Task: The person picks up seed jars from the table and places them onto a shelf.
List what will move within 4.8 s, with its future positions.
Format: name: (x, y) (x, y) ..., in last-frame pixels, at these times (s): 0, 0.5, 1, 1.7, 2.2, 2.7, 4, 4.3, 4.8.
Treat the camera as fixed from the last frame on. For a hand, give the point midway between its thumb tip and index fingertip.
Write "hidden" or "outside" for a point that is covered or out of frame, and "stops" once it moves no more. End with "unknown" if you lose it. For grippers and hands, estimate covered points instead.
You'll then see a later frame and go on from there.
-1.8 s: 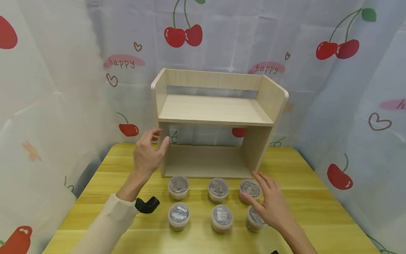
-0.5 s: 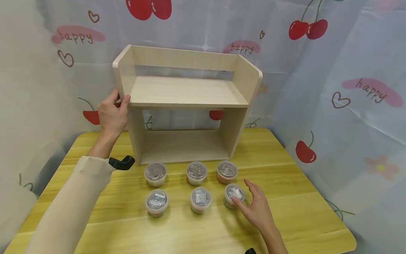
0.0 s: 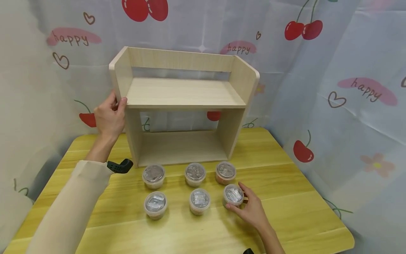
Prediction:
clear seed jar with red label: (233, 196) (233, 197) (234, 197) (240, 183) (241, 168) (241, 151) (236, 111) (233, 102) (229, 96)
right hand: (234, 193) (233, 195) (235, 195) (240, 181) (242, 166) (241, 149) (237, 106) (234, 97) (230, 89)

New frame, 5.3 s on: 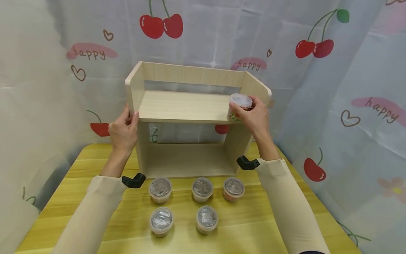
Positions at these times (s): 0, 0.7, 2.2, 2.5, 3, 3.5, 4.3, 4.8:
right hand: (241, 101) (239, 99) (249, 96) (250, 103) (253, 119) (246, 141) (236, 173) (227, 187)

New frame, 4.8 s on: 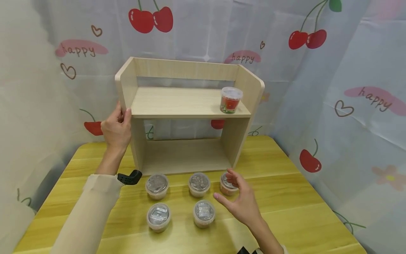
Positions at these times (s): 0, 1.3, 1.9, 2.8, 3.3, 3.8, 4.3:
clear seed jar with red label: (204, 214) (204, 214) (204, 214) (204, 214) (204, 213) (205, 208) (208, 194)
right hand: (222, 181) (214, 199) (211, 203) (208, 210) (205, 213) (206, 208) (210, 193)

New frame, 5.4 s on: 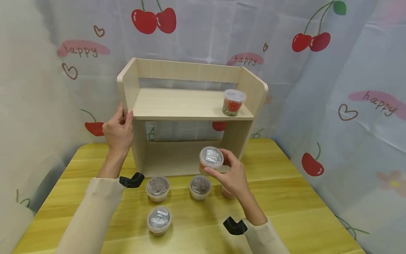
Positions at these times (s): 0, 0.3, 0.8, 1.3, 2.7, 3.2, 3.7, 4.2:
clear seed jar with red label: (211, 160) (211, 152) (214, 142) (214, 129) (205, 105) (200, 101) stops
right hand: (213, 160) (212, 152) (216, 142) (215, 126) (206, 102) (203, 97) stops

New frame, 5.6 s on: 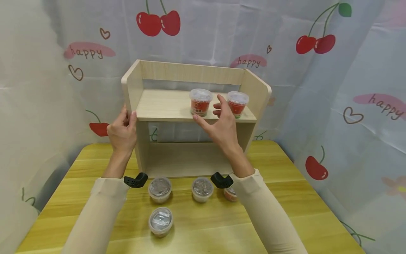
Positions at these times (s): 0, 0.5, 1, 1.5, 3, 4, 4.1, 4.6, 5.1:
right hand: (207, 106) (207, 118) (204, 131) (198, 148) (183, 179) (170, 202) (169, 203) (167, 209) (164, 214)

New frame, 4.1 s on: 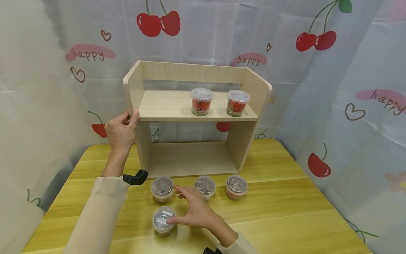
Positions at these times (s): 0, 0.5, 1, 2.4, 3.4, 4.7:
clear seed jar with foil under the lid: (164, 220) (164, 220) (164, 220) (169, 214) (179, 184) (187, 153)
right hand: (172, 202) (169, 208) (166, 213) (167, 215) (178, 184) (186, 151)

